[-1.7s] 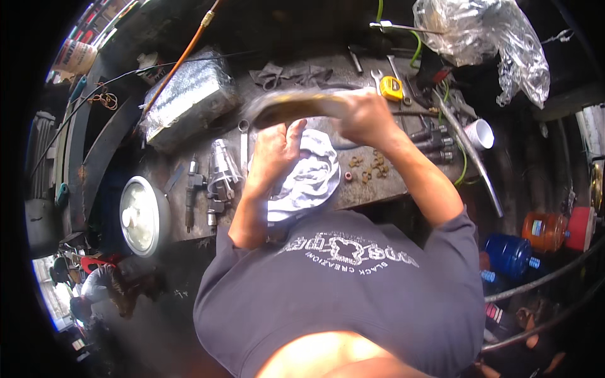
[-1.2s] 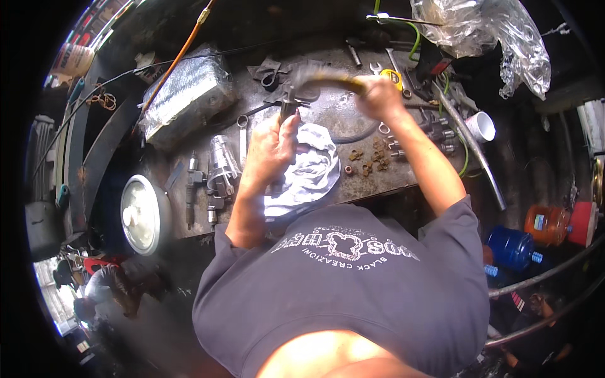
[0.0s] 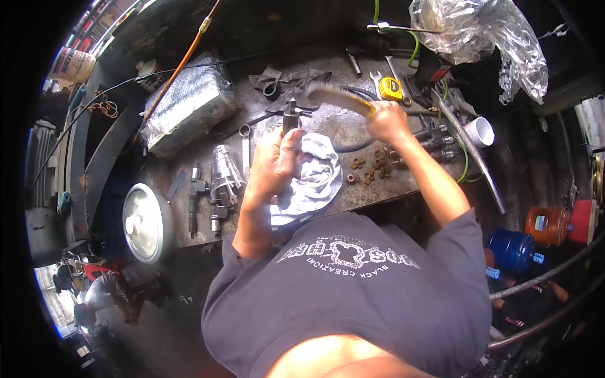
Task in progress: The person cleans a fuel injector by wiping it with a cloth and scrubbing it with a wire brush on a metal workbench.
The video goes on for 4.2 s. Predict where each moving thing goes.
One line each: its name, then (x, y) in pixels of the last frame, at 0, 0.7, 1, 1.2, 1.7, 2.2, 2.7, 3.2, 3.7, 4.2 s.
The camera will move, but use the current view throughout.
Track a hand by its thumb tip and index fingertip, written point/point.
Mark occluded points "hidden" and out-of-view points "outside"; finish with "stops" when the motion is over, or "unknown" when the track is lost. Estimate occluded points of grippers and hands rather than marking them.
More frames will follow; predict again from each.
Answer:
black fuel injector: (286, 146) (281, 153) (287, 150) (292, 148) (293, 156) (301, 156) (284, 144) (292, 146) (299, 144) (300, 152)
yellow-handled wire brush: (357, 103) (349, 105) (347, 108) (327, 110) (330, 113) (336, 95) (349, 122) (386, 135) (391, 148) (368, 134)
left hand: (295, 133)/(301, 144) (289, 141)/(299, 149) (299, 137)/(302, 149) (300, 136)/(305, 150) (296, 132)/(300, 152) (304, 145)/(308, 158) (249, 117)/(283, 130) (247, 113)/(293, 121) (258, 115)/(294, 118) (265, 126)/(300, 127)
right hand: (365, 112)/(363, 110) (365, 112)/(363, 107) (360, 117)/(354, 113) (348, 122)/(348, 118) (348, 116)/(344, 115) (354, 102)/(350, 102) (334, 155)/(344, 156) (330, 171)/(356, 167) (331, 168)/(355, 171) (335, 167)/(355, 163)

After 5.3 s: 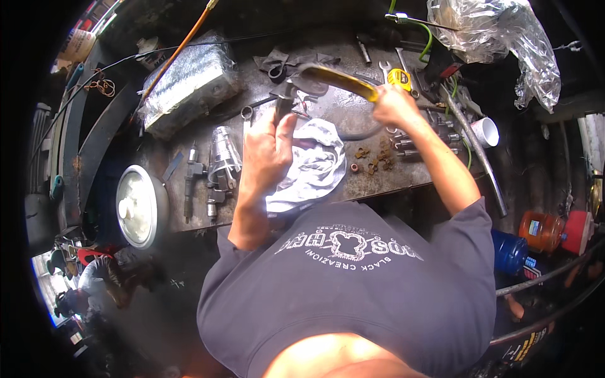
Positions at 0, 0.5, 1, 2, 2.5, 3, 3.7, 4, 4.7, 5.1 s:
black fuel injector: (279, 123) (278, 127) (289, 125) (254, 175) (278, 182) (275, 183) (271, 178) (273, 181) (272, 194) (278, 165)
yellow-handled wire brush: (354, 86) (367, 102) (346, 87) (349, 102) stops
white cloth: (308, 165) (308, 165) (308, 165) (303, 163) (302, 163) (300, 165) (299, 171) (297, 173) (297, 170) (294, 151)
left hand: (295, 113)/(295, 117) (292, 115)/(294, 118) (303, 111)/(296, 106) (259, 151)/(265, 165) (288, 175)/(285, 188) (285, 176)/(281, 185) (284, 171)/(274, 171) (287, 174)/(282, 183) (286, 166)/(282, 180) (293, 158)/(284, 158)
right hand: (372, 104)/(368, 100) (384, 116)/(383, 109) (373, 100)/(370, 97) (334, 148)/(344, 132) (303, 158)/(305, 147) (299, 160)/(296, 146) (294, 146)/(301, 155) (291, 151)/(293, 151) (287, 144)/(288, 139) (297, 128)/(299, 129)

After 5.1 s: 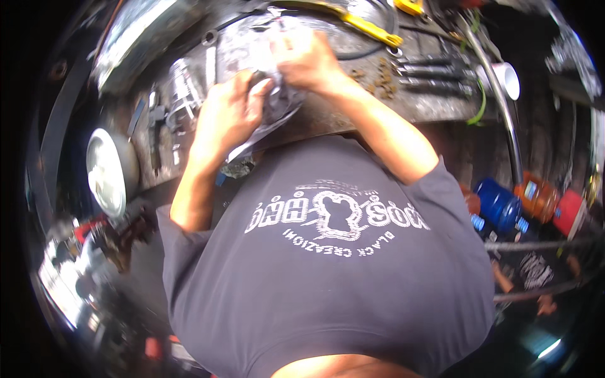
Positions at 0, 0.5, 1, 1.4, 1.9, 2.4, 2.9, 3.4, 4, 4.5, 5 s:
black fuel injector: (246, 94) (249, 101) (259, 105) (255, 105) (251, 109) (248, 121) (247, 118) (241, 121) (190, 122) (266, 87) (410, 114)
white cloth: (265, 76) (271, 82) (279, 85) (272, 94) (267, 94) (269, 91) (276, 92) (285, 90) (263, 82) (306, 54) (306, 54)
left hand: (265, 84)/(254, 85) (265, 97)/(258, 97) (276, 110)/(259, 105) (273, 100)/(265, 94) (268, 111)/(257, 102) (265, 117)/(255, 111) (263, 115)/(256, 115) (254, 126)/(251, 126) (155, 107)/(200, 108) (194, 73)/(248, 50) (403, 130)/(391, 113)
right hand: (271, 46)/(276, 48) (289, 37)/(284, 46) (285, 88)/(283, 93) (278, 78)/(271, 76) (278, 75)/(277, 75) (271, 98)/(280, 100) (261, 94)/(272, 98) (293, 41)/(290, 43) (313, 87)/(313, 62) (294, 139)/(297, 122) (422, 147)/(428, 143)

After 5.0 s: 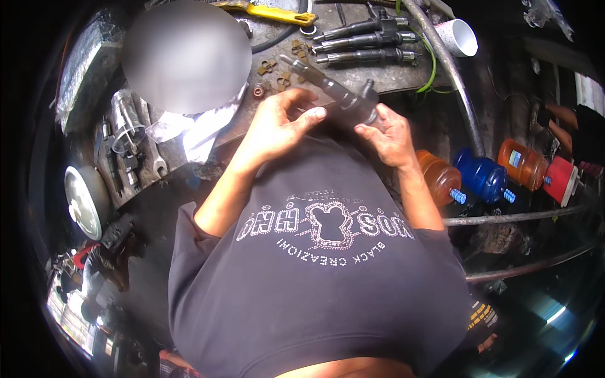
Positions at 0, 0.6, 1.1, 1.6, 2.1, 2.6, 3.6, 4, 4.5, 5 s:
black fuel injector: (337, 93) (353, 93) (257, 82) (192, 113) (181, 84) (173, 65) (197, 81) (243, 113) (306, 122) (381, 91)
white cloth: (206, 121) (209, 84) (200, 102) (149, 116) (139, 81) (175, 79) (182, 89) (182, 99) (175, 120) (180, 127)
left hand: (322, 113)/(311, 97) (229, 90)/(197, 68) (149, 134)/(161, 89) (136, 151)/(147, 84) (159, 67)/(157, 58) (142, 85)/(175, 55) (150, 80)/(176, 54) (162, 96)/(172, 76) (159, 104)/(155, 104) (169, 110)/(165, 108)
right hand: (356, 127)/(363, 121) (380, 119)/(388, 110) (300, 109)/(313, 96) (212, 134)/(222, 119) (198, 104)/(206, 85) (209, 103)/(214, 104) (229, 118)/(242, 103) (283, 147)/(293, 133) (346, 149)/(358, 139) (402, 115)/(412, 110)

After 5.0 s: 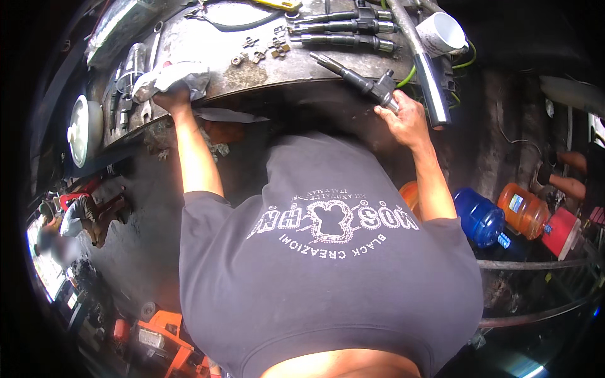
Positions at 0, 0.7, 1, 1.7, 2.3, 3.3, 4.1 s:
black fuel injector: (359, 81) (352, 68) (345, 64) (344, 64) (346, 62) (335, 55) (338, 50)
right hand: (379, 108)/(391, 107) (378, 91)/(389, 75) (371, 86)/(384, 73) (371, 81)/(381, 64) (369, 75)/(381, 56) (346, 68)/(355, 41) (344, 62)/(353, 33)

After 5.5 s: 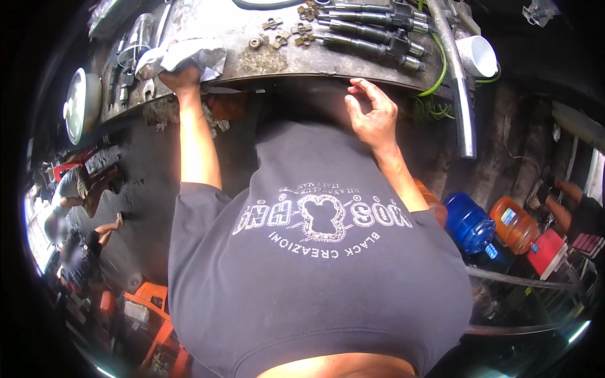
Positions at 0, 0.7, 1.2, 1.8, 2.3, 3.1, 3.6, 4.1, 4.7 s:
white cloth: (181, 57) (172, 33) (205, 46) (218, 16) (221, 12) (222, 16) stops
dark fuel injector with side port: (127, 77) (127, 77) (127, 77) (127, 77) (127, 77) (127, 77) (126, 67) (134, 62) (114, 77)
left hand: (177, 45)/(176, 40) (142, 31)/(157, 18) (202, 63)/(204, 35) (122, 88)/(113, 84) (121, 67)/(116, 68) (104, 88)/(103, 89) (134, 71)/(129, 70) (141, 65)/(137, 66) (125, 80)/(122, 79)
right hand: (351, 98)/(356, 81) (272, 93)/(279, 74) (195, 57)/(222, 20) (219, 32)/(220, 9) (221, 34)/(228, 10) (219, 38)/outside (212, 28)/outside (249, 43)/(265, 17) (232, 44)/(241, 18)

